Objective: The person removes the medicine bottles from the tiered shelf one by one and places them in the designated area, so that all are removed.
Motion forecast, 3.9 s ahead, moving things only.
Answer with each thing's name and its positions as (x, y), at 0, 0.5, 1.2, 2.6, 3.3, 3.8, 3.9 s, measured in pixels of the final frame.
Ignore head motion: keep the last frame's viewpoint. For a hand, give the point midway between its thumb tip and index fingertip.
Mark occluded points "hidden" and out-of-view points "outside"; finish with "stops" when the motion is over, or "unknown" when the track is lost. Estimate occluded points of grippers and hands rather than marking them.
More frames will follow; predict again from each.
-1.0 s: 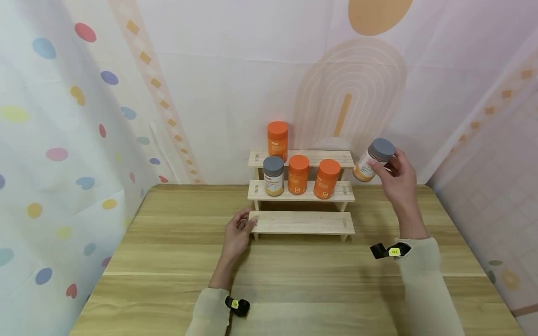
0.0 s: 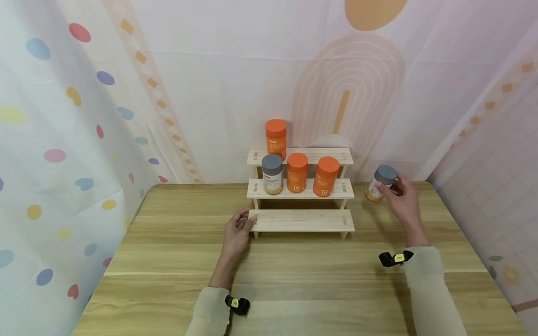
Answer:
white bottle with gray cap: (381, 183) (380, 190) (379, 196) stops
right hand: (368, 177) (366, 184) (367, 190) (363, 168) (335, 154) (312, 148) (309, 147)

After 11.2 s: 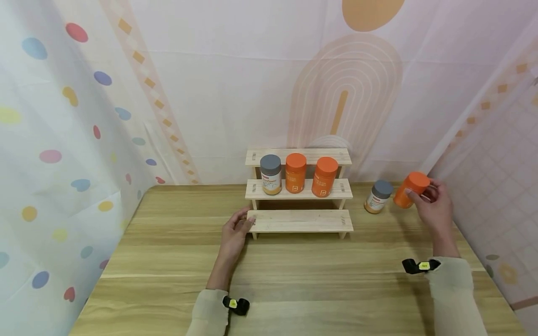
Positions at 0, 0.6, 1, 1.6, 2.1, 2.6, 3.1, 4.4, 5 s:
orange bottle: (411, 190) (402, 198) stops
right hand: (401, 183) (390, 190) (392, 192) (393, 190) (395, 183) (391, 178) (370, 177) (322, 173) (311, 168)

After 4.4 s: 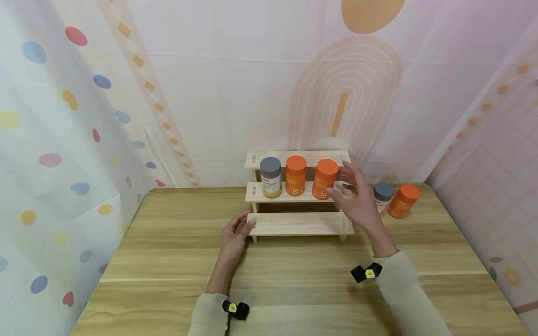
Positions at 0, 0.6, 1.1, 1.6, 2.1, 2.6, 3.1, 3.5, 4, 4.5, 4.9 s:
orange bottle: (324, 179) (325, 179) (326, 182) (330, 184) (338, 188) (350, 193) (360, 198) (369, 199) (376, 204) (381, 212) (385, 215)
right hand: (322, 175) (311, 170) (312, 171) (317, 174) (325, 179) (337, 183) (347, 187) (356, 190) (365, 196) (369, 204) (371, 208)

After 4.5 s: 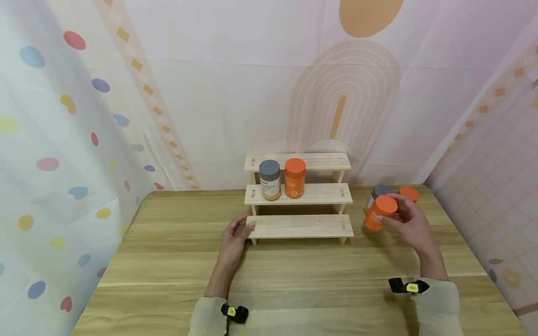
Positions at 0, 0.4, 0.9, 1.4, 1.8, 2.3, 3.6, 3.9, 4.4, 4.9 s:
right hand: (368, 206) (371, 210) (373, 213) (374, 212) (376, 206) (373, 200) (338, 194) (330, 193) (318, 188) (302, 179)

